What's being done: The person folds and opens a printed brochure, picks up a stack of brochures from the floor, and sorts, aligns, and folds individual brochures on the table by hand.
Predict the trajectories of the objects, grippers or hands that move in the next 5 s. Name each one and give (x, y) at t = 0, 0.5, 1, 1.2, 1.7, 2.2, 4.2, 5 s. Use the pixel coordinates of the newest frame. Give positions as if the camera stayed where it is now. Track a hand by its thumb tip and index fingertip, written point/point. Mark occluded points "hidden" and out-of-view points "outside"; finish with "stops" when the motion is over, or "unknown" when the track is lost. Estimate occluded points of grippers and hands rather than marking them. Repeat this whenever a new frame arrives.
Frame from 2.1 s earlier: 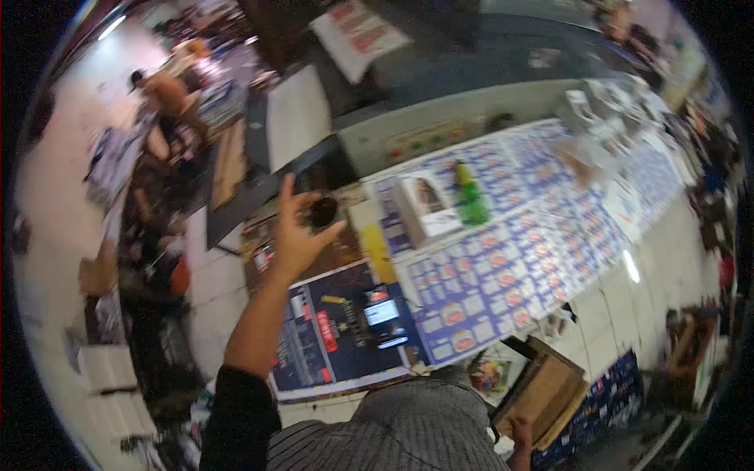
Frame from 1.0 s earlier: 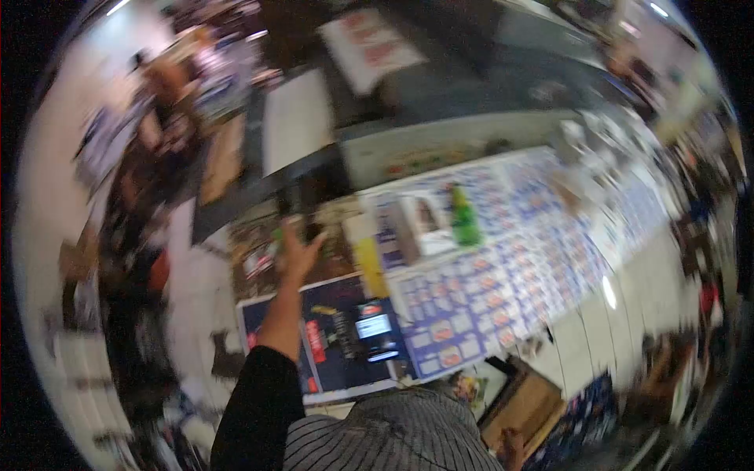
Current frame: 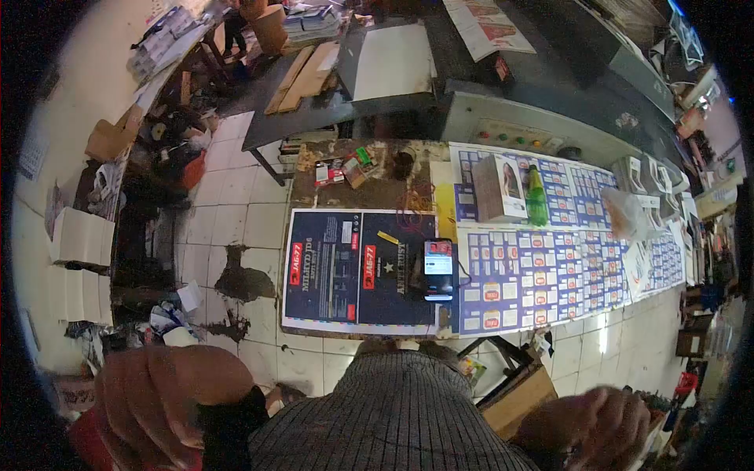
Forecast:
wooden stool with cardboard top: (512, 391) (512, 391) (512, 391) (512, 391) (512, 391) (512, 391) hidden (492, 369)
left hand: (115, 444)/(141, 456) (317, 241)/(329, 255) (346, 241)/(339, 230) (350, 248)/(336, 233) (340, 202)/(336, 194) (380, 241)/(385, 211) unknown
right hand: outside (362, 296)/(357, 289) (445, 320)/(442, 302) (514, 343)/(516, 328) (469, 398)/(468, 396) (344, 445)/(344, 443) unknown

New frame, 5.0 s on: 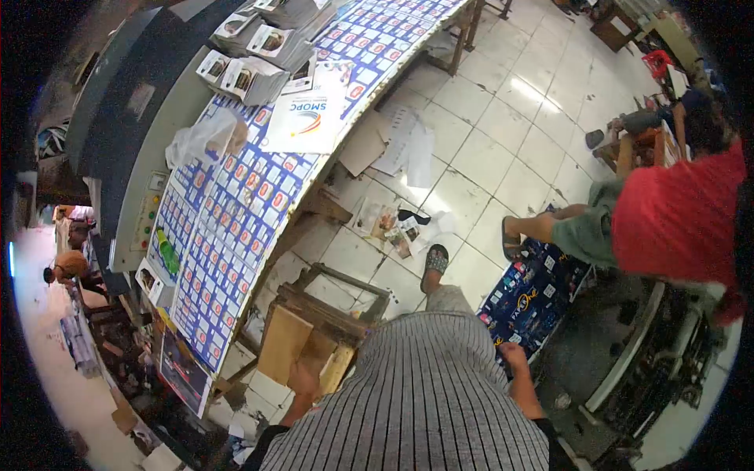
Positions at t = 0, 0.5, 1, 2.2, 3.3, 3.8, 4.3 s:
left hand: (317, 366)/(298, 351) (347, 134)/(337, 119) outside outside outside outside outside
right hand: (501, 343)/(500, 345) (513, 151)/(517, 154) (525, 154)/(524, 161) (560, 17)/(564, 24) outside outside outside

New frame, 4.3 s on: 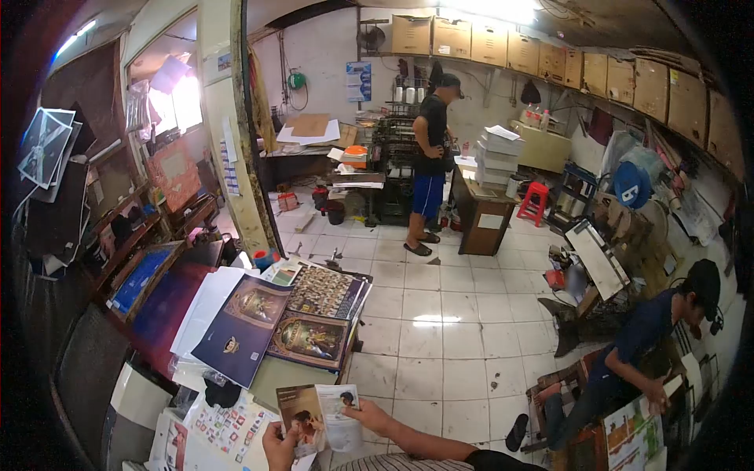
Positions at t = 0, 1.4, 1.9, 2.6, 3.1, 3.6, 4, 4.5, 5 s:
folded printed brochure: (318, 418) (384, 412) (393, 409) (390, 417) (435, 436) (430, 444) (415, 462) outside outside
left hand: (293, 425)/(289, 427) (369, 423)/(368, 423) (323, 415)/(319, 415) (351, 415)/(318, 397) (413, 449)/(412, 438) (401, 454)/(400, 445) (376, 455)/(380, 444) outside unknown
right hand: (340, 409)/(336, 403) (403, 413)/(399, 413) (464, 411)/(465, 412) (439, 407)/(434, 404) (457, 427)/(450, 424) (463, 420)/(454, 418) (449, 467)/(425, 455) outside outside

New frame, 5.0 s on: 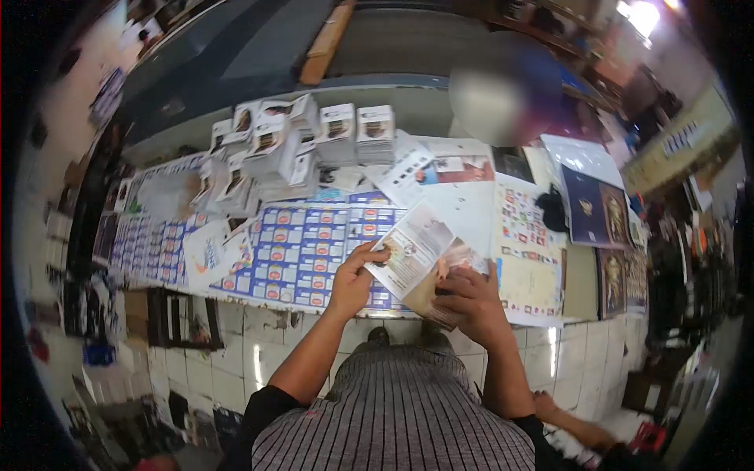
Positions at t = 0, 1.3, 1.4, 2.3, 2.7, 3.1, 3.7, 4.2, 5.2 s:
folded printed brochure: (429, 261) (376, 257) (379, 267) (372, 269) (372, 264) (371, 266) (359, 268) stops
left hand: (372, 267)/(387, 255) (356, 239)/(346, 221) (353, 243)/(354, 239) (389, 294)/(381, 275) (373, 278)/(352, 258) (346, 255)/(327, 247) (372, 270)/(368, 252) (379, 269)/(376, 252) (389, 283)/(382, 250)
right hand: (447, 309)/(439, 302) (386, 236)/(385, 235) (379, 234)/(381, 237) (429, 275)/(413, 270) (398, 269)/(403, 243) (400, 269)/(404, 244) (388, 270)/(390, 246) (388, 269)/(390, 244) (409, 237)/(417, 218)

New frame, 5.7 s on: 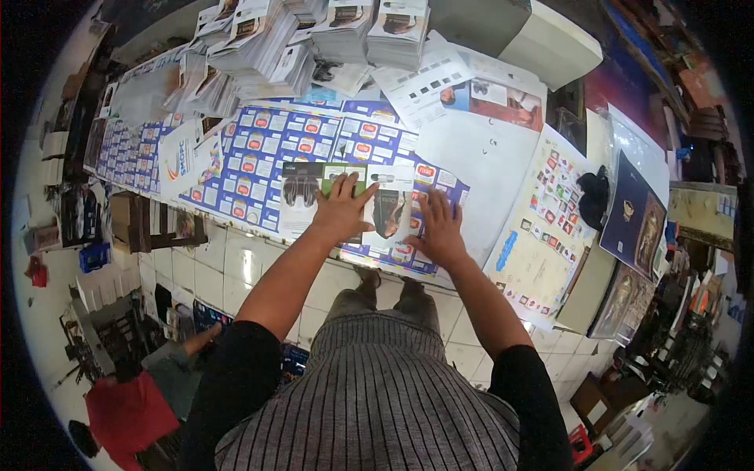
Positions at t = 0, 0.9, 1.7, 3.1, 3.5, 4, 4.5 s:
folded printed brochure: (346, 203) (357, 197) (363, 197) (361, 199) (367, 199) stops
left hand: (369, 227)/(374, 182) (300, 213)/(276, 187) (358, 215)/(362, 196) (363, 227)/(372, 188) (367, 226)/(384, 185) (369, 226)/(388, 184) (368, 227)/(390, 182)
right hand: (408, 239)/(422, 192) (441, 234)/(421, 231) (378, 212)/(382, 182) (383, 214)/(384, 180) (408, 210)/(428, 184) (425, 174)/(455, 143) (409, 235)/(439, 184)

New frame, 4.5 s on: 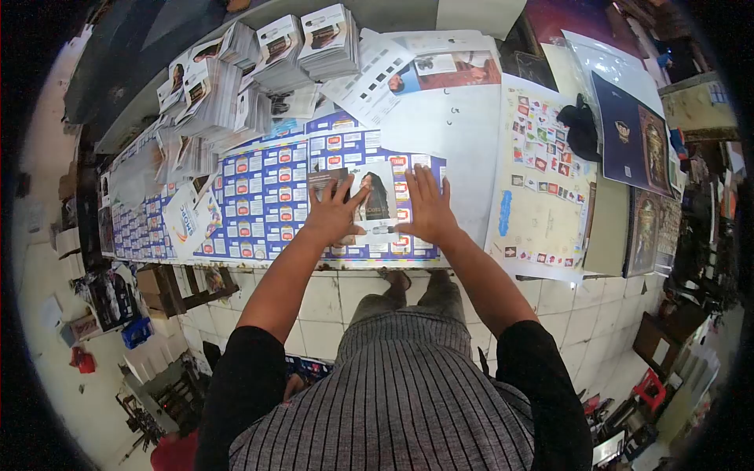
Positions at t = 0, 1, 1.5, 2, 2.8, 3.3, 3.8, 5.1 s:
folded printed brochure: (353, 204) (350, 236) (310, 305) (279, 324) (315, 233) (350, 207) (334, 213) (333, 210)
left hand: (360, 231)/(366, 183) (346, 270)/(317, 217) (308, 318)/(295, 306) (288, 348)/(240, 313) (274, 246)/(288, 229) (338, 245)/(328, 216) (325, 238)/(323, 219) (323, 242)/(316, 213)
right hand: (400, 227)/(411, 169) (368, 255)/(352, 227) (320, 309)/(308, 269) (301, 329)/(291, 318) (367, 236)/(389, 202) (376, 221)/(383, 196) (341, 220)/(333, 194) (332, 224)/(330, 192)

